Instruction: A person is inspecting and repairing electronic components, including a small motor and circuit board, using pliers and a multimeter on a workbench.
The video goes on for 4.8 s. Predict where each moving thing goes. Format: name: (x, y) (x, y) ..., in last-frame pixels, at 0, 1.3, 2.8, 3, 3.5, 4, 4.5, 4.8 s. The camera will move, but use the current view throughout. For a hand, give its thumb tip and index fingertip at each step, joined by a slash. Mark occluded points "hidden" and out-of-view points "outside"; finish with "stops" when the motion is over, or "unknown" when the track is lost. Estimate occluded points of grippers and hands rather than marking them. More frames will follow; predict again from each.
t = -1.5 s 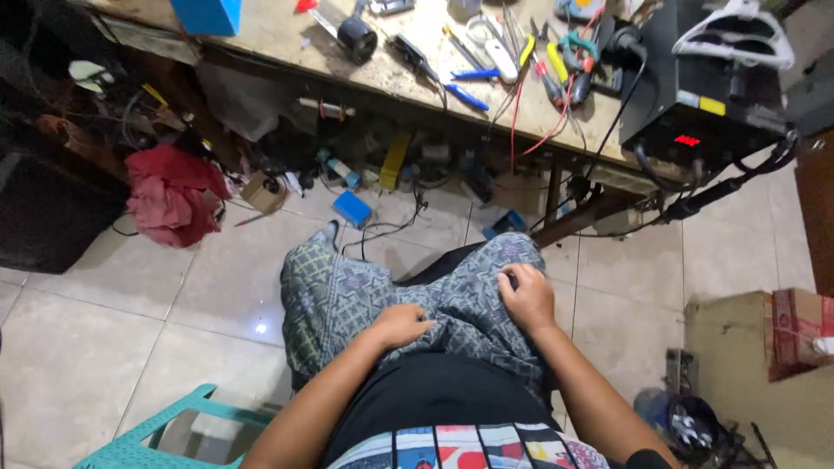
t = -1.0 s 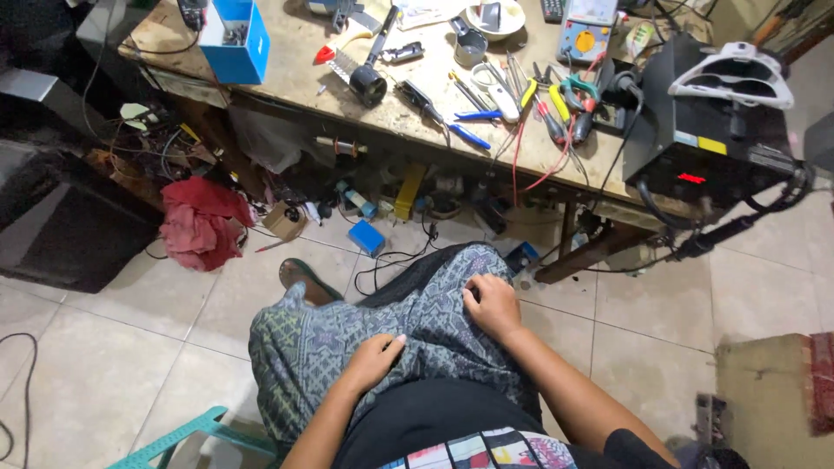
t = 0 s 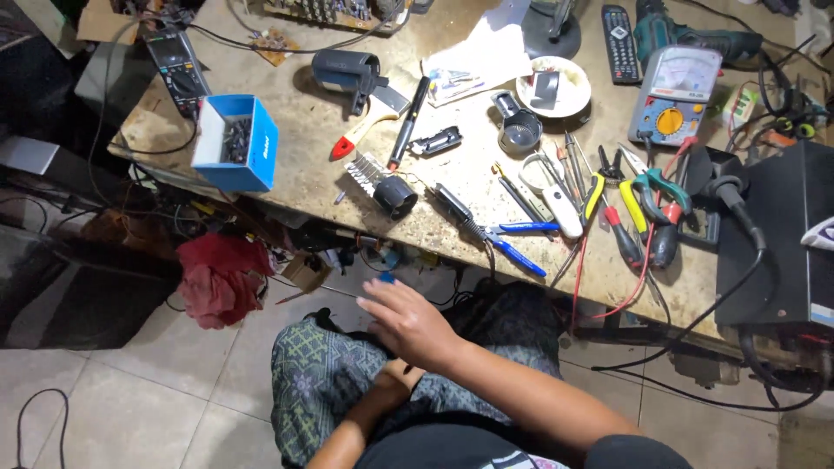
left hand: (422, 365)/(418, 375) (327, 196)/(326, 189) (322, 275)/(301, 275) (310, 283)/(289, 273) (310, 339)/(290, 328) (292, 377)/(278, 370) (296, 420)/(281, 415) (293, 426)/(282, 425)
right hand: (370, 327)/(359, 301) (459, 205)/(462, 186) (486, 179)/(486, 161) (465, 255)/(465, 241) (402, 322)/(405, 324) (419, 325)/(425, 318) (461, 293)/(459, 292) (443, 281)/(448, 283)

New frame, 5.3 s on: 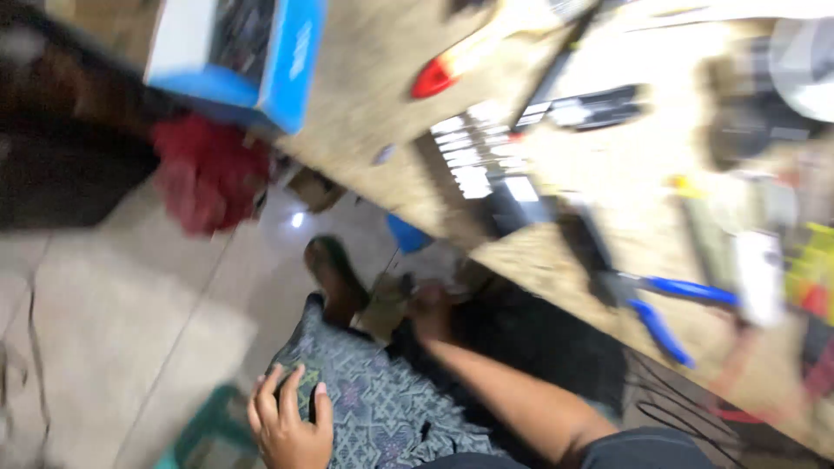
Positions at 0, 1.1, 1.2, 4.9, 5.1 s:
black power plug with cord: (409, 287) (517, 407) (523, 411) hidden (431, 289)
left hand: (317, 385)/(300, 370) (539, 414)/(540, 390) (545, 420)/(546, 395) unknown
right hand: (410, 308)/(418, 295) (815, 376)/(807, 345) outside unknown

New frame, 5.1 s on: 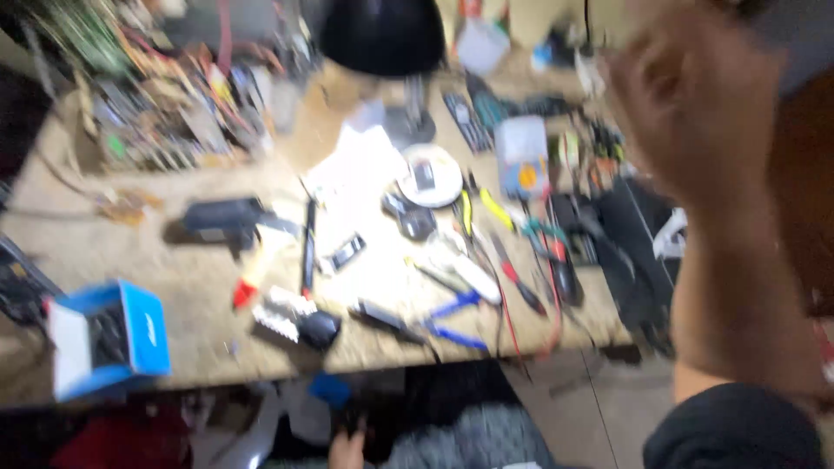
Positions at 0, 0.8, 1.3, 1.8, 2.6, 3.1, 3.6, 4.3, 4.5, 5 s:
black power plug with cord: (352, 423) (368, 449) (386, 463) (401, 445) (402, 428) (416, 439) (416, 444) (412, 451) (401, 455) outside
pair of red and black multimeter probes: (500, 262) (500, 262) (476, 254) (533, 280) (468, 449) (468, 458) (473, 464) outside outside outside
left hand: (363, 423)/(362, 417) (378, 446)/(382, 435) (397, 459)/(402, 443) (404, 450)/(400, 415) (396, 425)/(394, 405) (417, 442)/(417, 431) (415, 447)/(422, 444) (409, 452)/(416, 452) (402, 458)/(410, 457) outside
right hand: (607, 119)/(612, 132) (510, 268)/(500, 257) (475, 256)/(482, 246) (523, 285)/(524, 279) (479, 447)/(464, 419) (478, 447)/(457, 423) (477, 451)/(453, 434) (466, 460)/(447, 432) (455, 423)/(445, 396) (391, 333)/(387, 309)

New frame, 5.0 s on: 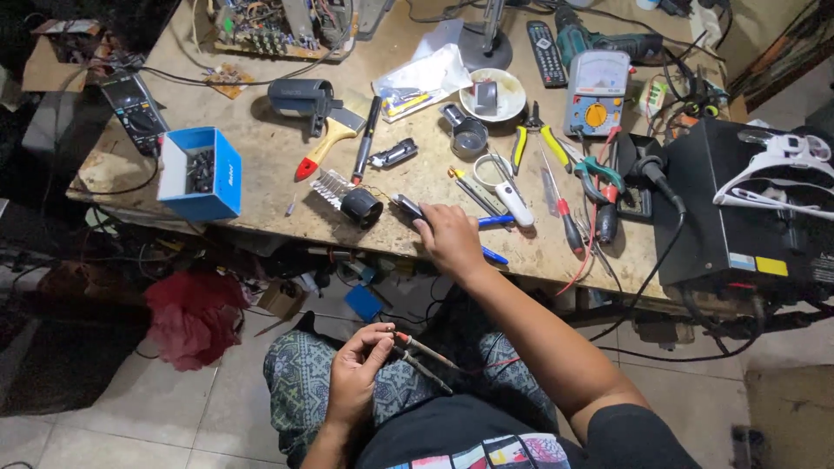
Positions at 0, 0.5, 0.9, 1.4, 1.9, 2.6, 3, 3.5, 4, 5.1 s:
left hand: (388, 342)/(392, 339) (379, 344)/(385, 342) (378, 341)/(384, 339) stops
right hand: (417, 223)/(419, 205) (401, 225)/(412, 197) (404, 217)/(409, 215) (399, 210)/(405, 211) (401, 211)/(408, 215) (401, 211)/(405, 214) (400, 214)/(402, 206) stops

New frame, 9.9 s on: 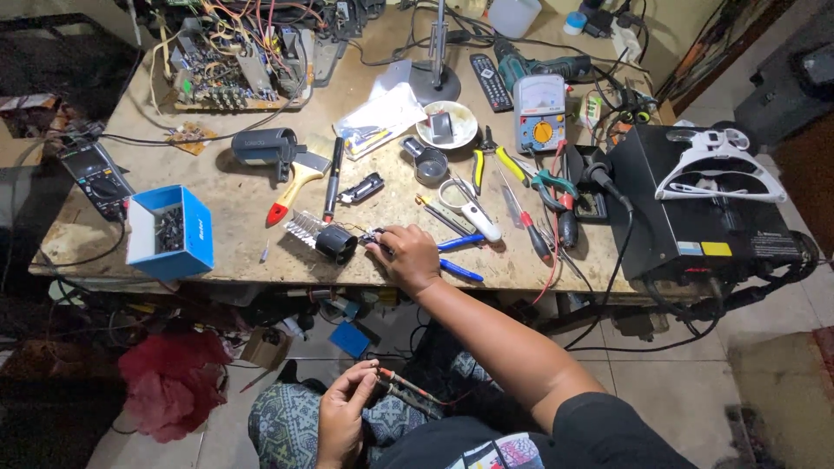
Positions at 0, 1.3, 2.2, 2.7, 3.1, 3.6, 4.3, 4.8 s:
black hair dryer handle with switch: (380, 242) (379, 243) (381, 243) (382, 247) (396, 249) (396, 249) (396, 249) (388, 243)
black power plug with cord: (370, 374) (371, 377) (370, 380) (361, 389) (358, 384) (298, 406) outside hidden
pair of red and black multimeter probes: (409, 391) (408, 393) (408, 394) (399, 401) (391, 394) (450, 295) (499, 222) (505, 218)
left hand: (370, 374)/(377, 371) (370, 379)/(376, 376) (370, 382)/(376, 378) (360, 391)/(366, 386) (359, 386)/(363, 383) (267, 401)/(286, 388) outside (225, 337)/(203, 341)
right hand: (366, 244)/(378, 243) (365, 250)/(379, 245) (372, 248)/(378, 242) (373, 263)/(383, 230) (374, 367)/(370, 325) (451, 312)/(442, 291) (476, 221)/(482, 193) (376, 255)/(383, 221)

